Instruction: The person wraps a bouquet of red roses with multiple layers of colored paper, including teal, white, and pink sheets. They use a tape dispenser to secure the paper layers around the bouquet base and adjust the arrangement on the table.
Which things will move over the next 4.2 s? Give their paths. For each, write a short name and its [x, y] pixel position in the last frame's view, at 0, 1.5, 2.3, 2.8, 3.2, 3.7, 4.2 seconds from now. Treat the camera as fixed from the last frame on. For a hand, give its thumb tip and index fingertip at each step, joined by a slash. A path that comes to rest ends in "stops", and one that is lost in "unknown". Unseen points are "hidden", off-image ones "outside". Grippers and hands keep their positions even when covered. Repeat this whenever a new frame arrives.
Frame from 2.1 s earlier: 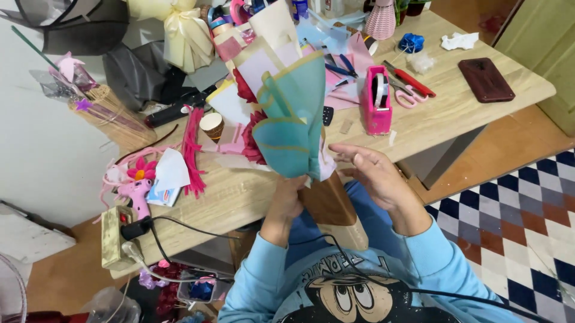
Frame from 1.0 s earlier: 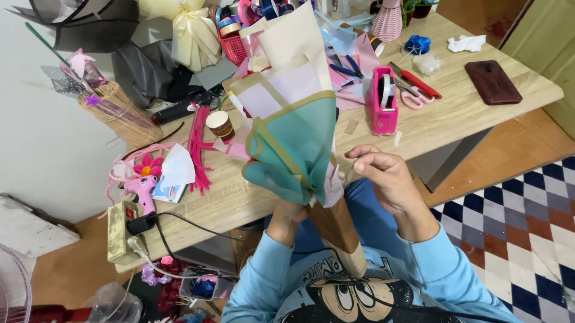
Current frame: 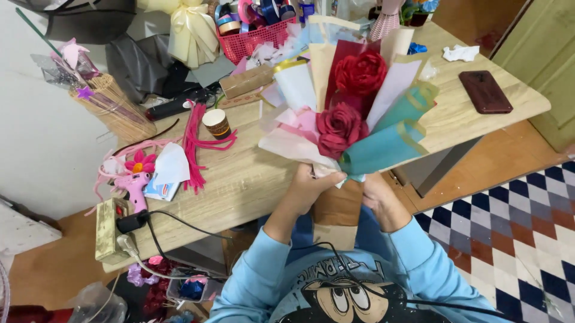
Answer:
wrapped red rose bouquet: [344, 126] [347, 110] [320, 132] [319, 139] [320, 131] [315, 120] [322, 134]
left hand: [345, 181]/[335, 155] [300, 152]/[300, 134] [319, 167]/[301, 149] [318, 175]/[303, 157] [318, 167]/[300, 152] [301, 151]/[294, 142] [323, 173]/[308, 153]
right hand: [354, 156]/[355, 147] [351, 156]/[353, 151] [354, 185]/[357, 160] [377, 125]/[381, 126] [425, 129]/[410, 107] [337, 167]/[343, 148] [330, 179]/[334, 174]

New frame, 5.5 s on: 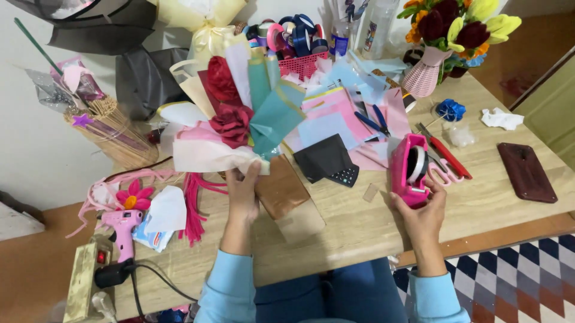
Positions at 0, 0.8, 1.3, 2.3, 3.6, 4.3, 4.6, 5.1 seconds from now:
wrapped red rose bouquet: [244, 135] [257, 138] [286, 139] [278, 137] [280, 151] [278, 139] [220, 143] [260, 132]
pink tape dispenser: [411, 170] [428, 154] stops
light blue paper scrap with cut strips: [364, 79] [364, 79] [364, 79] [368, 85] [381, 187] [414, 109] [351, 70] [351, 70]
small light blue paper square: [325, 130] [325, 130] hidden hidden hidden hidden [338, 103] [314, 101]
blue-handled pliers: [374, 122] [374, 122] [374, 122] [374, 122] [374, 122] [374, 122] [374, 122] [364, 111]
left hand: [259, 161]/[245, 156] [261, 172]/[254, 175] [289, 170]/[274, 158] [277, 167]/[268, 155] [271, 176]/[260, 165] [285, 188]/[242, 168] [253, 190]/[220, 180] [274, 190]/[241, 172]
right hand: [389, 194]/[428, 181] [346, 127]/[352, 118] [346, 121]/[343, 114] [387, 96]/[388, 111] [395, 183]/[401, 171] [404, 124]/[411, 122] [352, 107]/[354, 94] [345, 117]/[365, 103]

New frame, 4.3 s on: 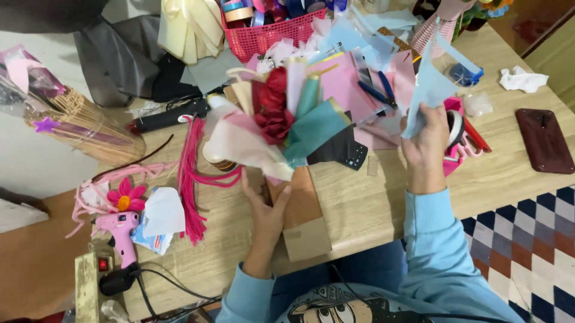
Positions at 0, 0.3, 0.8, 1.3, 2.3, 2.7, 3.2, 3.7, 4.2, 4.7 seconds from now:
wrapped red rose bouquet: [279, 139] [212, 147] [256, 130] [258, 130] [260, 132] [262, 132] [275, 135] [258, 146] stops
light blue paper scrap with cut strips: [431, 85] [356, 37] [356, 37] [356, 37] [356, 37] [365, 44] [355, 50] stops
pale blue translucent sheet with white stripes: hidden hidden hidden hidden [388, 114] [367, 80] [394, 49] [355, 134] [322, 189] [313, 214]
small light blue paper square: hidden [343, 81] [315, 79] stops
blue-handled pliers: [381, 92] [381, 92] [371, 83] [352, 103] stops
left hand: [289, 189]/[240, 169] [254, 191]/[217, 181] [278, 190]/[239, 171] [278, 190]/[241, 171] [279, 190]/[243, 171] [281, 189]/[246, 171] [284, 182]/[250, 167] [325, 217]/[285, 193] [303, 187]/[304, 176] [280, 207]/[243, 175]
right hand: [420, 104]/[428, 101] [358, 82]/[360, 67] [350, 95]/[372, 75] [380, 86]/[388, 80] [406, 82]/[409, 73] [373, 115]/[360, 96] [429, 73]/[432, 63] [409, 177]/[393, 164] [400, 197]/[405, 186] [335, 203]/[334, 167]

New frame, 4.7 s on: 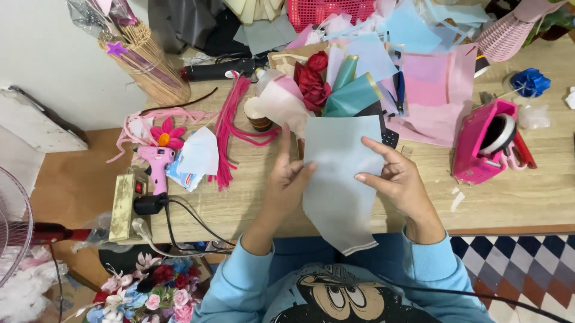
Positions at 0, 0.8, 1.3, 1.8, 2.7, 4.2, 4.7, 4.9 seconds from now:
pale blue translucent sheet with white stripes: [341, 179] [348, 174] [318, 167] [308, 154] [301, 208] [301, 174] stops
left hand: [313, 163]/[284, 126] [332, 130]/[331, 118] [300, 156]/[294, 130] [290, 150]/[289, 134] [304, 161]/[300, 153] [314, 184]/[284, 135] [285, 155]/[281, 151] [304, 133]/[294, 139]
right hand: [364, 176]/[371, 140] [388, 126]/[391, 124] [338, 148]/[344, 117] [330, 143]/[333, 121] [315, 177]/[313, 173] [305, 135]/[305, 130] stops

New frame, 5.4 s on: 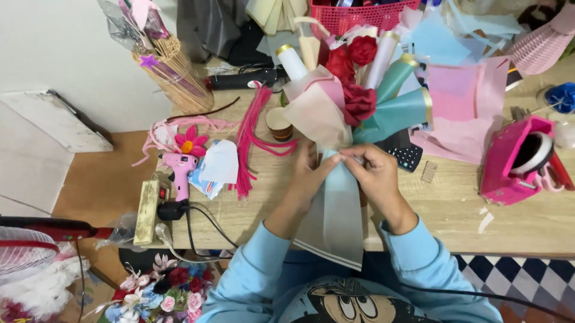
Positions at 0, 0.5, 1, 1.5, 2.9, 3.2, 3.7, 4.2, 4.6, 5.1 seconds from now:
wrapped red rose bouquet: [346, 112] [375, 123] [357, 194] [354, 237] [330, 174] [324, 177] stops
pale blue translucent sheet with white stripes: [334, 211] [344, 237] [335, 286] [327, 311] [324, 238] [307, 242] [308, 251] [305, 254] [306, 265] [295, 234]
left hand: [343, 155]/[323, 133] [363, 177]/[340, 136] [342, 220]/[324, 179] [339, 251]/[324, 206] [320, 199]/[285, 174] [321, 200]/[316, 197] [320, 212]/[318, 210] [319, 216]/[318, 215] [320, 222]/[319, 218] [301, 204]/[295, 201]
right hand: [340, 157]/[341, 151] [361, 179]/[362, 178] [348, 231]/[348, 232] [340, 266]/[338, 267] [329, 196]/[332, 184] [322, 199]/[328, 182] [322, 208]/[322, 204] [324, 212]/[325, 199] [318, 219]/[321, 206] [312, 196]/[312, 189]

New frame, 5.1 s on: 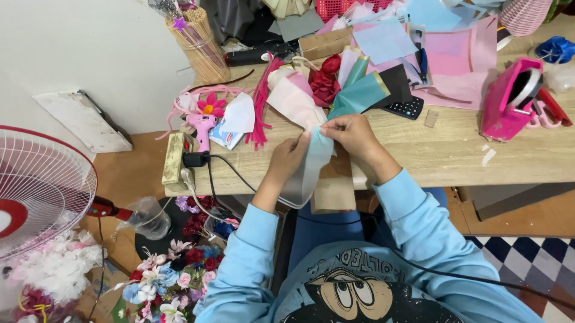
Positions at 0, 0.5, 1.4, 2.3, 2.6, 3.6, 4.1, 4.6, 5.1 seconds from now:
wrapped red rose bouquet: [327, 99] [332, 95] [437, 79] [562, 80] [422, 22] [373, 64] [405, 90] [402, 79] [393, 79]
pink tape dispenser: [512, 100] [512, 100] [512, 100] [533, 81] [540, 75] [306, 86] [321, 87] stops
pale blue translucent sheet with white stripes: [307, 169] [324, 164] [365, 176] [426, 143] [355, 124] [325, 160] [358, 169] [359, 159] [349, 152]
left hand: [312, 131]/[306, 141] [327, 131]/[316, 133] [395, 123]/[387, 116] [479, 119]/[471, 115] [385, 82]/[384, 77] [349, 121]/[342, 113] [375, 130]/[368, 128] [380, 121]/[368, 121] [330, 99]/[328, 100]
right hand: [321, 132]/[321, 127] [324, 127]/[326, 120] [432, 135]/[450, 133] [504, 171]/[524, 168] [491, 112]/[534, 110] [365, 120]/[364, 106] [387, 133]/[391, 144] [379, 121]/[386, 132] [369, 117]/[374, 128]

